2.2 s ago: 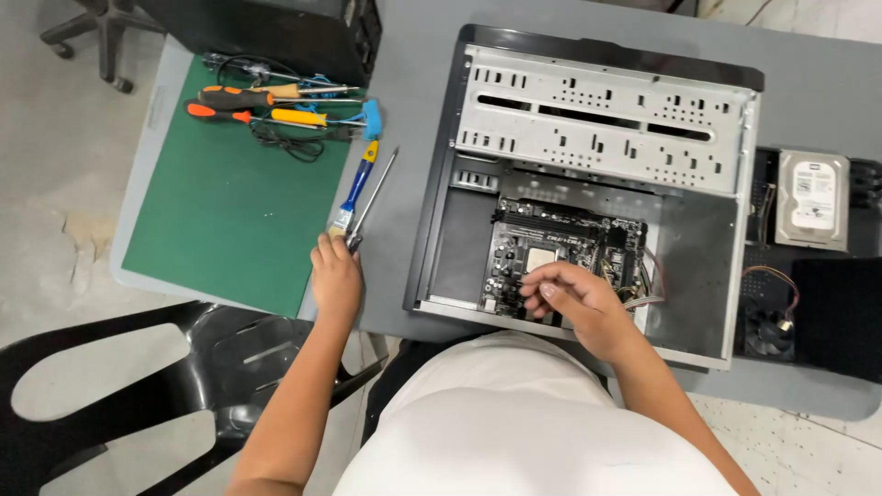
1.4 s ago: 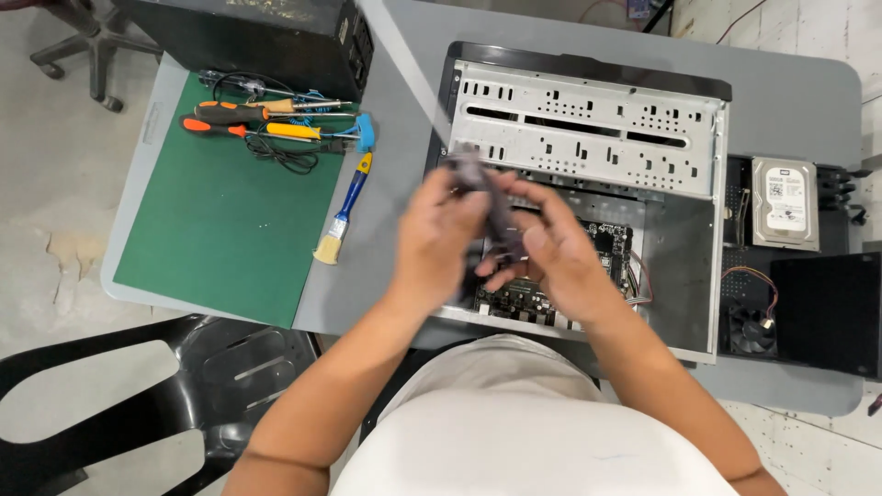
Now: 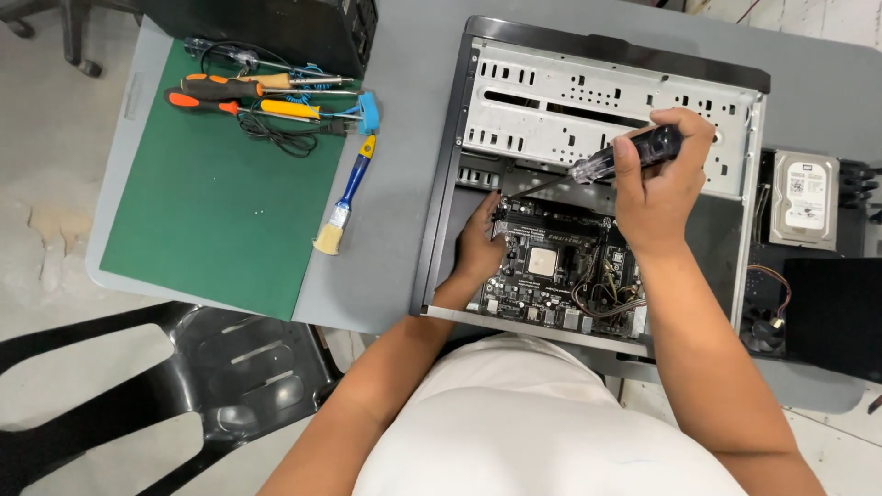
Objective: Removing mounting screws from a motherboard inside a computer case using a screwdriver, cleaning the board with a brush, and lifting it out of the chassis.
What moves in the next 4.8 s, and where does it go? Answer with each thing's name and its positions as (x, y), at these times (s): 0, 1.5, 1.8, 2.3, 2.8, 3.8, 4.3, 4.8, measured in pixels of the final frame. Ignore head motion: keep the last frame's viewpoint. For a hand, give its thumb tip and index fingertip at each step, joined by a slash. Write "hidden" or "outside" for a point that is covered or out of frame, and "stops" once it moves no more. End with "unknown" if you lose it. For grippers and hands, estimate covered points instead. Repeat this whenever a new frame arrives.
long screwdriver with translucent dark handle: (601, 164) (598, 172) (594, 174) (566, 163) (551, 173) (549, 172) (563, 141) (536, 177)
left hand: (501, 242)/(491, 194) (496, 251)/(490, 195) (496, 250)/(489, 196) (503, 249)/(493, 197) (496, 236)/(489, 198) (460, 370)/(456, 381) (554, 181)/(550, 140) (556, 188)/(551, 160)
right hand: (626, 136)/(656, 122) (612, 151)/(644, 139) (609, 154)/(638, 141) (565, 132)/(602, 131) (539, 154)/(563, 136) (567, 178)/(549, 163) (553, 157)/(589, 125) (564, 191)/(524, 162)

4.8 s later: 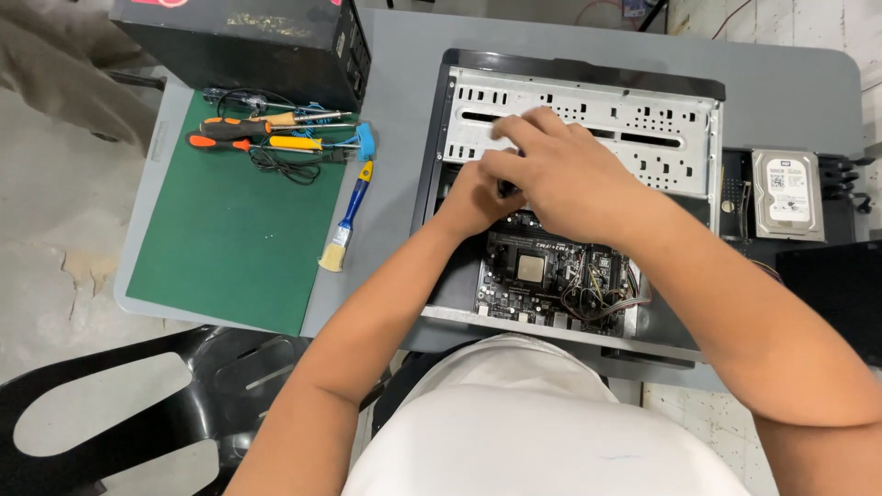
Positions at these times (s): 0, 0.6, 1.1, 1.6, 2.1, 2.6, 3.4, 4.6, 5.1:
long screwdriver with translucent dark handle: (509, 182) (519, 167) (512, 185) (516, 176) (520, 174) (516, 189) (519, 182) (602, 205) (601, 237)
left hand: (532, 192)/(525, 168) (525, 196)/(519, 184) (535, 189)/(527, 178) (535, 201)/(523, 184) (528, 198)/(521, 185) (535, 194)/(528, 184) (522, 203)/(521, 182) (491, 196)/(520, 181) (427, 205)/(429, 191)
right hand: (528, 189)/(490, 166) (513, 179)/(541, 149) (539, 193)/(507, 173) (502, 208)/(509, 130) (495, 200)/(530, 151) (531, 196)/(515, 173) (495, 202)/(512, 166) (608, 201)/(631, 191) unknown

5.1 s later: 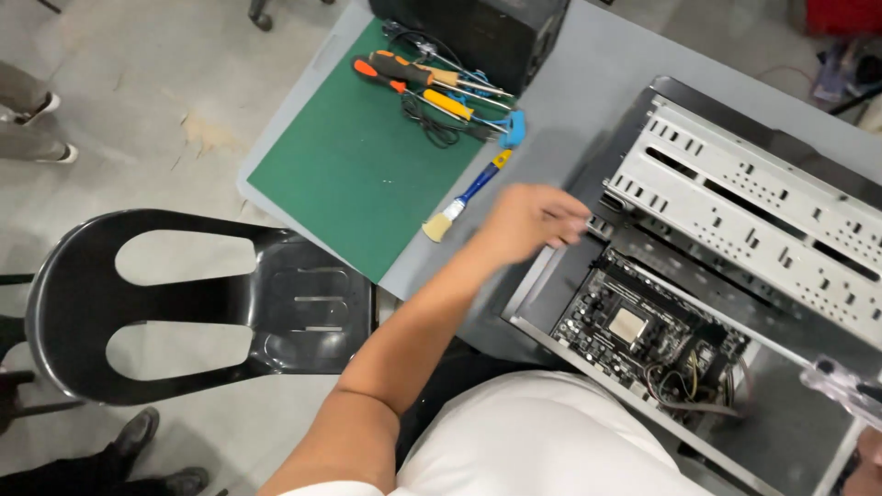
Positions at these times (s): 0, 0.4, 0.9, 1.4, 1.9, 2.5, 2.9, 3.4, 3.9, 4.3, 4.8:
long screwdriver with translucent dark handle: (762, 342) (744, 361) (724, 383) (695, 380) (686, 369) (645, 343) (673, 337) (668, 331) (660, 350) (663, 350) (649, 344)
left hand: (570, 223)/(578, 210) (459, 163)/(458, 151) (472, 343)/(463, 348) (541, 340)/(555, 329) (544, 329)/(558, 325) (544, 331)/(556, 331) (545, 337)/(555, 334) (542, 339)/(556, 329) stops

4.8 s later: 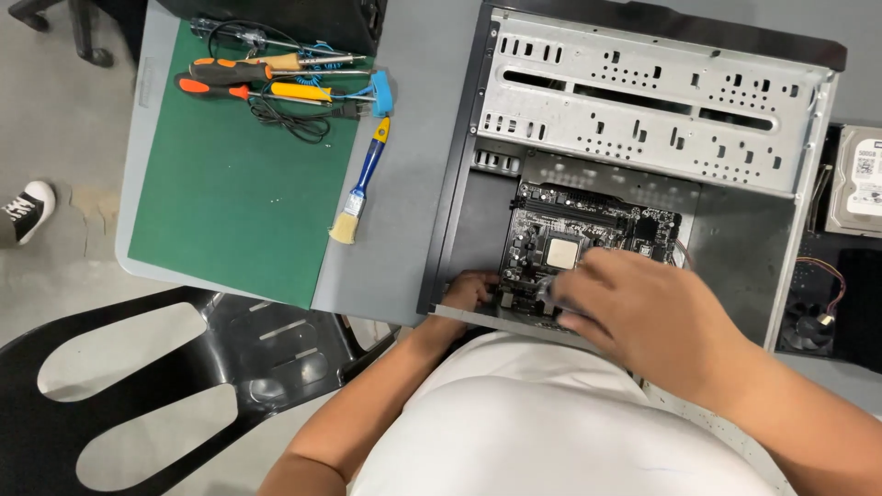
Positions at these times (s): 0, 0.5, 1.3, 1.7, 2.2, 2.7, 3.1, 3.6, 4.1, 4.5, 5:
long screwdriver with translucent dark handle: (554, 293) (557, 280) (520, 280) (524, 281) (529, 283) (534, 297) (526, 287) (542, 288) (534, 292) (523, 296) (574, 281)
left hand: (487, 297)/(501, 278) (486, 334)/(493, 317) (530, 289)/(554, 261) (538, 297)/(554, 271) (534, 305)/(553, 280) (531, 309)/(555, 281) (539, 308)/(547, 282) (534, 310)/(570, 270) (538, 309)/(552, 287) (547, 305)/(560, 289) (516, 286)/(552, 264)
right hand: (558, 315)/(581, 295) (578, 301)/(561, 308) (524, 306)/(536, 258) (514, 344)/(534, 264) (514, 306)/(567, 282) (565, 317)/(521, 331) (531, 304)/(547, 298) (566, 322)/(519, 322) (541, 352)/(535, 283) (546, 337)/(520, 291) (557, 296)/(569, 264)

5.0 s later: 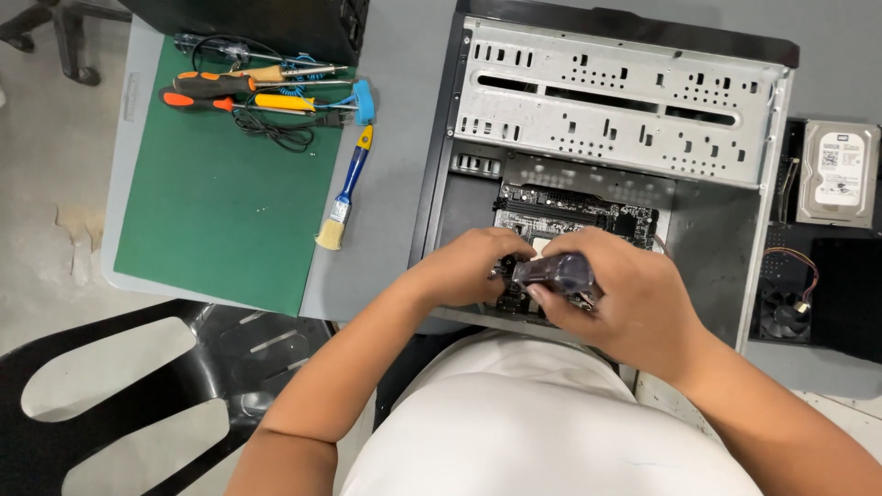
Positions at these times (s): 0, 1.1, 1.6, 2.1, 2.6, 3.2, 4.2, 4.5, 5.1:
long screwdriver with translucent dark handle: (551, 274) (565, 278) (565, 278) (553, 304) (503, 279) (511, 279) (518, 273) (525, 279) (508, 284)
left hand: (498, 283)/(532, 260) (496, 257)/(527, 246) (496, 256)/(527, 245) (509, 284)/(553, 271) (513, 295)/(538, 264) (516, 306)/(549, 266) (517, 300)/(548, 283) (522, 306)/(537, 279) (519, 298)/(540, 282)
right hand: (532, 287)/(543, 255) (564, 288)/(571, 257) (565, 286)/(573, 257) (548, 320)/(541, 282) (517, 306)/(509, 275) (523, 298)/(548, 288) (581, 300)/(505, 296) (538, 299)/(506, 280) (544, 316)/(499, 266)

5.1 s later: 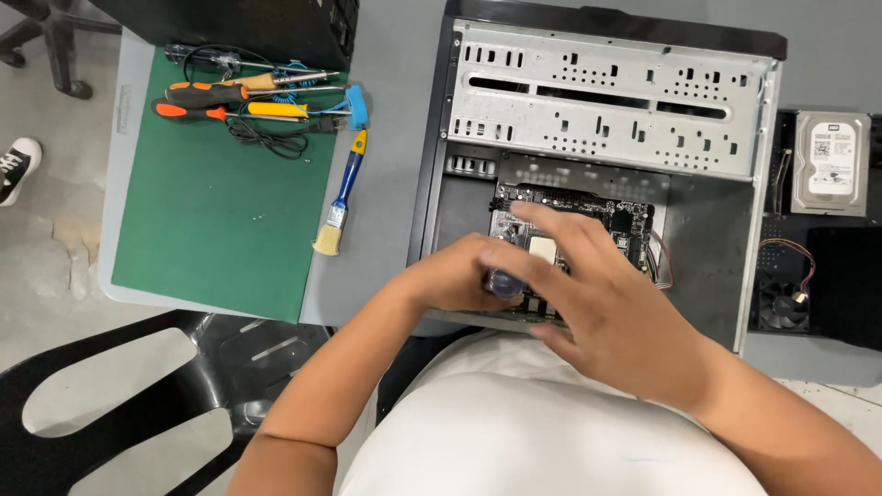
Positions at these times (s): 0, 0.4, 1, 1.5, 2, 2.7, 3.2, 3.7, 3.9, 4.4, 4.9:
long screwdriver with translucent dark handle: (504, 284) (527, 272) (548, 266) (557, 268) (557, 269) (557, 271) (556, 270) (564, 270) (563, 267) (525, 276) (516, 279)
left hand: (517, 297)/(537, 281) (508, 308)/(536, 270) (530, 284)/(551, 241) (518, 275)/(548, 242) (517, 276)/(547, 243) (517, 278)/(546, 245) (517, 278)/(546, 245) (514, 278)/(543, 245) (514, 278)/(543, 246) (523, 303)/(527, 286) (505, 296)/(526, 275)
right hand: (541, 315)/(494, 266) (506, 294)/(503, 255) (535, 277)/(539, 247) (551, 277)/(554, 252) (548, 279)/(551, 252) (549, 281)/(552, 253) (548, 279)/(551, 252) (553, 280)/(558, 253) (553, 275)/(559, 251) (509, 296)/(543, 267) (551, 310)/(515, 311)

